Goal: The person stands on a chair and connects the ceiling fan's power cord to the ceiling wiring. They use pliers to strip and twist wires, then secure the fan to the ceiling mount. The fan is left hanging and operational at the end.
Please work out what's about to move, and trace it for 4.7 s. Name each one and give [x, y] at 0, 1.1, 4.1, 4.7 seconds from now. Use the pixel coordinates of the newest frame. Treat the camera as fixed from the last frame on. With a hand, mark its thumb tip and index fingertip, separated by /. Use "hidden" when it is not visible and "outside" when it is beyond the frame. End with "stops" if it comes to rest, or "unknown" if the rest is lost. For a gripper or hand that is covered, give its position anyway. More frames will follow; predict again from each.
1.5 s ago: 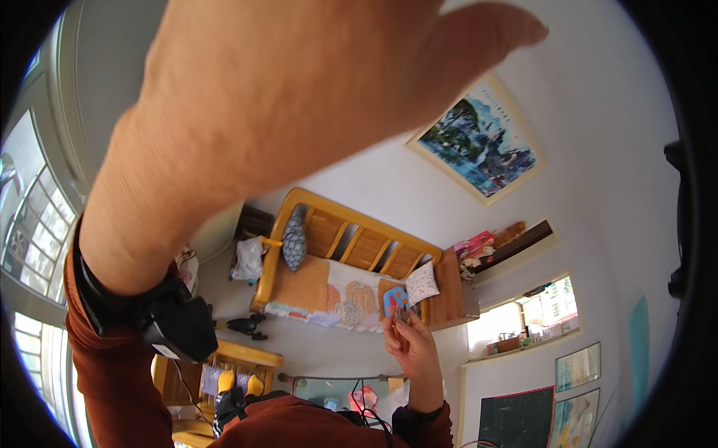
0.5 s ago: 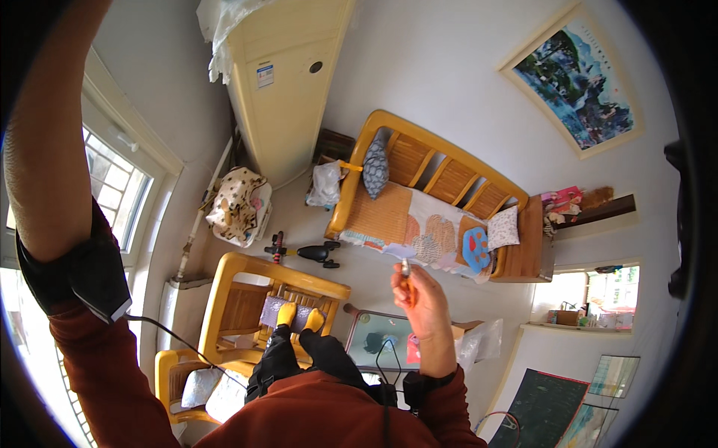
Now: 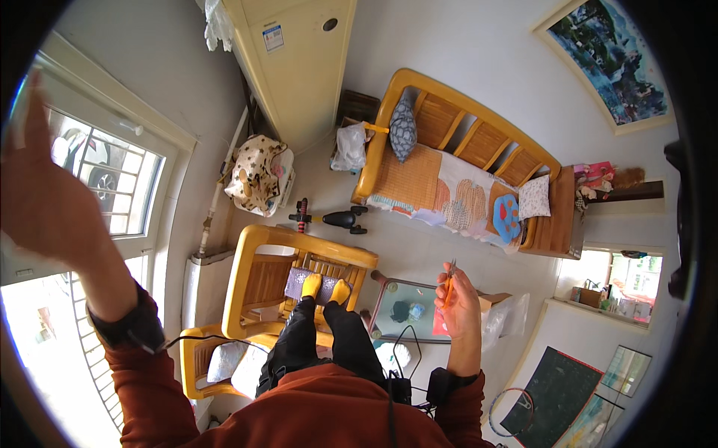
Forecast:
right hand: [457, 277]/[449, 266] [450, 279]/[431, 269] unknown

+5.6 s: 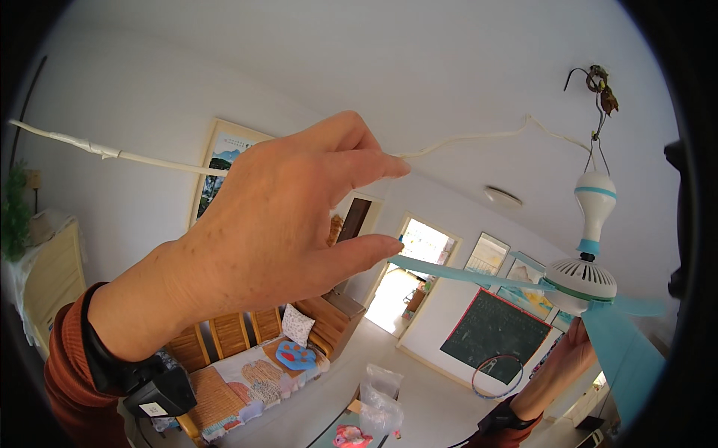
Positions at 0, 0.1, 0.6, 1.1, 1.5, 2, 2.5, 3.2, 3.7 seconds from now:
orange-handled pliers: [588, 332] [590, 332] [599, 333] [603, 372] [650, 247] [644, 139] [621, 111] stops
white and turquoise ceiling fan with cord: [580, 284] [576, 283] [561, 268] [532, 260] [498, 241] [480, 226] [490, 235] stops
bent metal hanging wire: [598, 110] [598, 110] [598, 110] [598, 110] [598, 110] [598, 110] [629, 122] stops
left hand: [365, 248]/[395, 180] [373, 263]/[405, 179] [468, 374]/[523, 255] [353, 206]/[350, 189] [345, 169]/[333, 163] [325, 82]/[316, 86] [349, 106]/[331, 93] [385, 142]/[359, 127] [363, 139]/[345, 127]
right hand: [608, 317]/[598, 325] [605, 313]/[599, 320] [592, 303]/[607, 302] [610, 336]/[606, 341] [657, 239]/[641, 235] [631, 120]/[626, 115] [605, 95]/[607, 88] stops

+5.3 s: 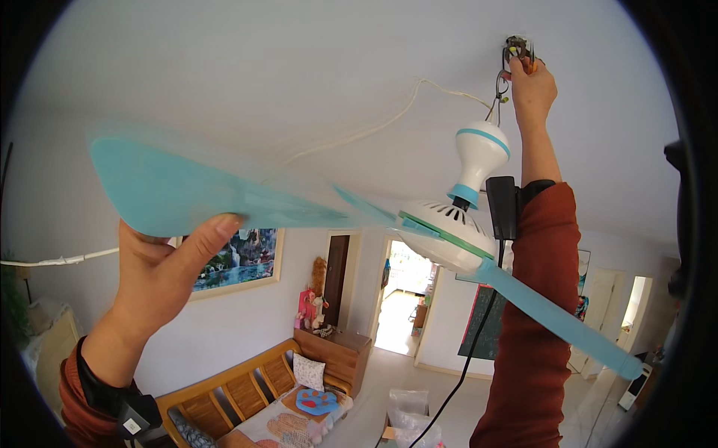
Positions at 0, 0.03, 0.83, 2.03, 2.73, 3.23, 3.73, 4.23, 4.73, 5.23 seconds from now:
orange-handled pliers: [531, 60] [531, 61] [535, 57] [538, 64] [524, 60] [515, 57] [515, 66] [524, 74] [530, 74] [508, 72]
white and turquoise ceiling fan with cord: [448, 234] [451, 236] [448, 235] [452, 228] [481, 226] [473, 225] [480, 228] [476, 233] [463, 228] [454, 229]
left hand: [227, 209]/[220, 201] [230, 211]/[223, 203] [233, 216]/[230, 208] [229, 211]/[223, 201] [250, 210]/[241, 202] [238, 217]/[232, 208] [240, 219]/[233, 213] [243, 218]/[236, 208] [231, 194]/[222, 197] [230, 180]/[220, 194]
right hand: [514, 57]/[515, 64] [515, 58]/[515, 64] [513, 55]/[515, 62] [509, 54]/[513, 51] [509, 54]/[517, 56] [516, 64]/[513, 55] [515, 69]/[512, 75] [517, 73]/[516, 81] [518, 72]/[511, 74] [509, 78]/[505, 82]

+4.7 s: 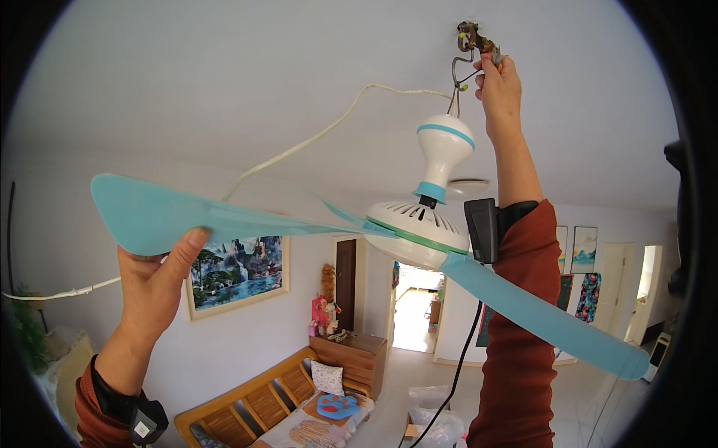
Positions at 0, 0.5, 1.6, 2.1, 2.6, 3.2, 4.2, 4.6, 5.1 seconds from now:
orange-handled pliers: [496, 59] [473, 61] [474, 60] [473, 59] [483, 60] [470, 67] [473, 49] [467, 59] [467, 64]
white and turquoise ceiling fan with cord: [418, 233] [410, 235] [406, 229] [410, 225] [415, 223] [411, 234] [403, 228] [407, 230] [405, 224]
bent metal hanging wire: [460, 69] [454, 71] [453, 71] [449, 71] [455, 73] [450, 75] [453, 71] [448, 71] [445, 72]
left hand: [201, 228]/[196, 230] [199, 216]/[195, 228] [187, 213]/[180, 221] [187, 207]/[179, 221] [197, 217]/[189, 222] [195, 228]/[191, 221] [197, 217]/[193, 219] [195, 213]/[191, 220] [191, 225]/[189, 218]

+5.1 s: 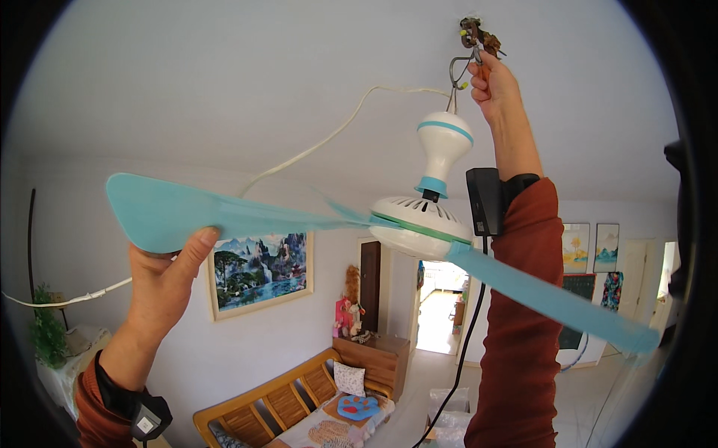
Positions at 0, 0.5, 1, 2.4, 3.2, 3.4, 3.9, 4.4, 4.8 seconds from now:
white and turquoise ceiling fan with cord: [421, 227] [417, 226] [418, 224] [416, 226] [416, 227] [418, 226] [412, 224] [410, 223] [403, 218]
left hand: [210, 230]/[208, 224] [210, 227]/[206, 234] [209, 230]/[209, 217] [207, 222]/[204, 232] [207, 220]/[202, 228] [208, 219]/[204, 226] [200, 218]/[197, 225] [197, 218]/[193, 225] [195, 226]/[194, 217]
right hand: [481, 52]/[480, 60] [484, 52]/[476, 62] [480, 55]/[475, 61] [475, 45]/[472, 61] [469, 53]/[481, 67] [473, 63]/[477, 74] [472, 62]/[462, 71] [475, 60]/[468, 70] [481, 57]/[461, 67]

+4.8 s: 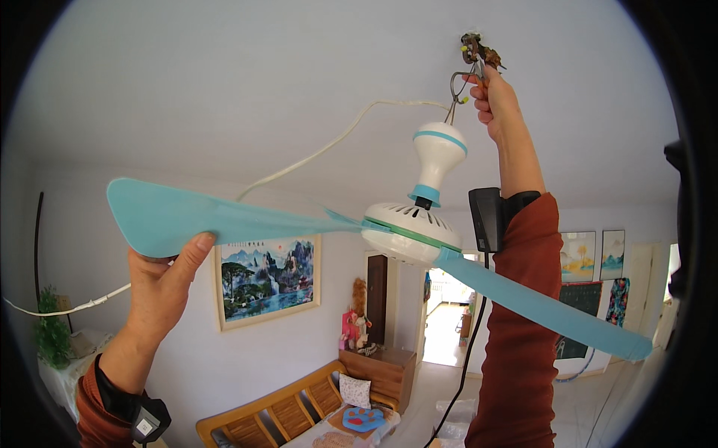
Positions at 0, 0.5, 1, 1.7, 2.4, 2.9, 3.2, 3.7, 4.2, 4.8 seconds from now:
orange-handled pliers: [481, 72] [490, 68] [478, 71] [470, 78] [454, 71] [461, 76] [457, 74] [465, 81] [492, 98] [458, 116]
white and turquoise ceiling fan with cord: [412, 232] [414, 239] [420, 235] [417, 238] [359, 186] [395, 203] [398, 225] [408, 239] [427, 251] [408, 251]
bent metal hanging wire: [460, 84] [458, 84] [459, 95] [449, 95] [472, 73] [479, 69] [471, 72] [456, 87] [470, 90] [463, 88]
left hand: [206, 238]/[205, 229] [214, 238]/[212, 241] [232, 243]/[229, 241] [230, 239]/[228, 233] [190, 219]/[188, 212] [232, 232]/[231, 223] [222, 230]/[222, 224] [220, 238]/[218, 227] [221, 239]/[221, 229] [217, 223]/[213, 219]
right hand: [486, 69]/[466, 79] [470, 61]/[477, 75] [462, 70]/[466, 74] [445, 76]/[442, 78] [436, 68]/[435, 71] [447, 75]/[447, 87] [435, 77]/[440, 92] [464, 87]/[463, 103] [483, 95]/[477, 91] [464, 118]/[461, 108]

